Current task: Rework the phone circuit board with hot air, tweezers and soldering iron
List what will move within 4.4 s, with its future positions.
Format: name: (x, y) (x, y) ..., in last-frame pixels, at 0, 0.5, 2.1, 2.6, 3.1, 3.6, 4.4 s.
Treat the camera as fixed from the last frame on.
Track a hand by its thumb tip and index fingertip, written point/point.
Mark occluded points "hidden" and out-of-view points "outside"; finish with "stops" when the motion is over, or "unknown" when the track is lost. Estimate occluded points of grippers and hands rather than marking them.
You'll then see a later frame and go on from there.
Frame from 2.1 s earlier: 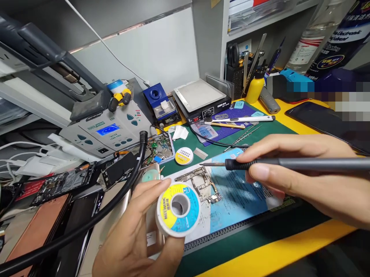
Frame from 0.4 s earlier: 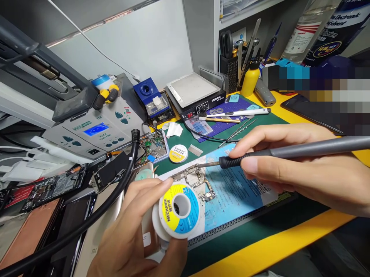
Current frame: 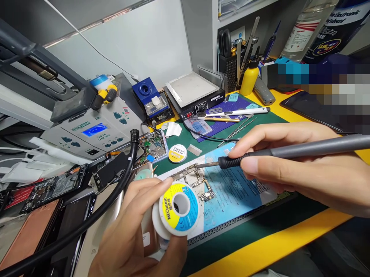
solder wire spool with yellow and blue label: (178, 210) (180, 212) (166, 201) (177, 204) (173, 188) (169, 171) (154, 190)
gray soldering iron: (282, 153) (284, 152) (268, 135) (273, 141) (267, 138) (317, 137) hidden
left hand: (208, 223)/(175, 172) (168, 205)/(171, 181) (170, 199)/(150, 177) (178, 202)/(170, 177) unknown
right hand: (232, 162)/(233, 161) (233, 162)/(233, 161) (238, 151)/(236, 148) (229, 184)/(234, 174) (225, 174)/(234, 171) (228, 141)/(221, 129) (185, 204)/(193, 164)

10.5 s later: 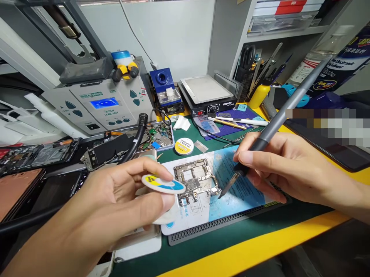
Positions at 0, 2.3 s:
gray soldering iron: (273, 128) (308, 118)
left hand: (184, 195)/(167, 184) (177, 193)/(159, 175)
right hand: (234, 156)/(246, 171) (250, 131)/(231, 144)

